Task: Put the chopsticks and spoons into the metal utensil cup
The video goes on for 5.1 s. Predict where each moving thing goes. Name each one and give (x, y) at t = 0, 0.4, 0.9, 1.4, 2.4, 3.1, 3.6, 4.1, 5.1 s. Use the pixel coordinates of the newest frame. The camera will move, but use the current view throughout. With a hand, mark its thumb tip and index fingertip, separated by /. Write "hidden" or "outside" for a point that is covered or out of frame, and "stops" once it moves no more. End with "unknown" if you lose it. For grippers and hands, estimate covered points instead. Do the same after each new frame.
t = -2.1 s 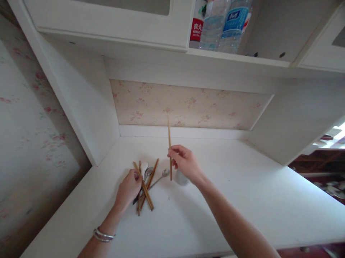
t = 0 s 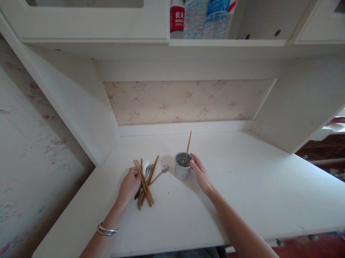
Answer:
wooden chopstick: (145, 182) (145, 182) (145, 182) (145, 181) (145, 177) (152, 154) (176, 137) (179, 145) (181, 147)
left hand: (140, 173)/(139, 171) (139, 172)/(141, 170) (139, 171)/(142, 171) (141, 171)/(142, 171) (146, 169)/(144, 167) (151, 150)/(146, 142) (177, 130)/(176, 127) (182, 147)/(181, 142) (182, 147)/(182, 147)
right hand: (192, 161)/(191, 154) (192, 161)/(191, 155) (192, 161)/(191, 155) (192, 162)/(191, 155) (188, 167)/(192, 154) (182, 171)/(190, 155) stops

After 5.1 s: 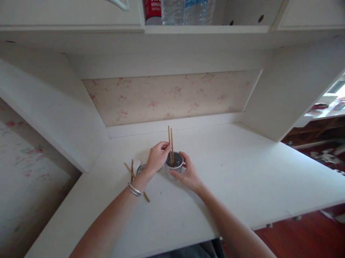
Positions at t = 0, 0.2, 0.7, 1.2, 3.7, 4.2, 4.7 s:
wooden chopstick: (137, 182) (137, 182) (137, 182) (137, 182) (132, 148) (180, 139) (173, 148)
left hand: (171, 145)/(171, 145) (170, 145)/(170, 144) (172, 145)/(171, 144) (173, 147)/(174, 147) (175, 174)/(173, 164) (177, 175)/(170, 158) (177, 175)/(170, 158)
right hand: (172, 172)/(179, 153) (172, 172)/(179, 153) (172, 172)/(179, 153) (172, 172)/(178, 153) (131, 153)/(129, 149) (178, 139)/(177, 141) (173, 148)/(172, 151)

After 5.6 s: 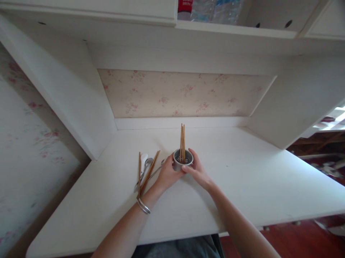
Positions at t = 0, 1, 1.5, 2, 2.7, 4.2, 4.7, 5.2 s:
wooden chopstick: (140, 175) (138, 175) (152, 148) (177, 132) (184, 143) (182, 143) (182, 142) hidden
wooden chopstick: (149, 173) (149, 173) (149, 173) (149, 173) hidden hidden hidden (174, 140)
left hand: (188, 170)/(182, 154) (140, 166)/(138, 172) (153, 141)/(152, 146) (177, 132)/(176, 134) (181, 146)/(182, 147) (189, 170)/(176, 155) (189, 170)/(180, 159) unknown

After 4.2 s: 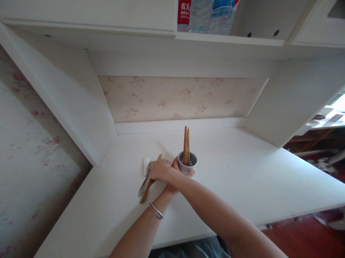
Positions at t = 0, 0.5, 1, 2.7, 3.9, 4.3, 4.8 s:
wooden chopstick: hidden hidden (177, 143) (191, 148) hidden hidden hidden
wooden chopstick: (151, 180) (151, 180) (151, 180) (151, 180) (179, 136) (184, 133) (191, 147)

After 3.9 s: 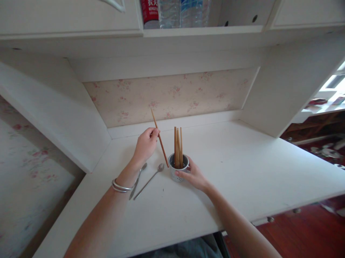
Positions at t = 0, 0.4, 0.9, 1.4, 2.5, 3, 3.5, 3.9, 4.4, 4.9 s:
wooden chopstick: (160, 138) (164, 134) (176, 147) (175, 146) hidden hidden hidden hidden hidden hidden
long thin metal spoon: (149, 181) (149, 181) (149, 181) (149, 181) hidden (152, 183) (177, 140) (192, 146) (188, 157) (188, 155)
left hand: (158, 129)/(160, 133) (162, 126)/(164, 128) (174, 146)/(176, 148) (177, 162)/(173, 151) (186, 180)/(180, 164) (187, 180)/(184, 166) (187, 181)/(181, 162) (188, 180)/(182, 163) unknown

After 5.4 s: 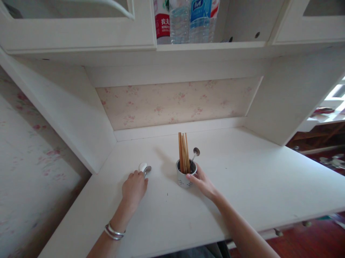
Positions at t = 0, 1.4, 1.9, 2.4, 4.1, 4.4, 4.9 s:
metal spoon: (144, 176) (181, 164) (178, 162) (176, 161) stops
white ceramic spoon: (142, 168) (142, 168) (142, 168) (142, 168) (180, 154) (179, 159) (180, 168)
left hand: (145, 179)/(142, 178) (178, 162)/(179, 164) (190, 182)/(182, 161) (186, 177)/(178, 166) (189, 180)/(181, 162) stops
right hand: (187, 175)/(186, 162) (187, 176)/(186, 163) (191, 170)/(184, 164) (147, 175)/(151, 177) (183, 159)/(181, 164) (183, 164)/(181, 168) (185, 172)/(188, 165)

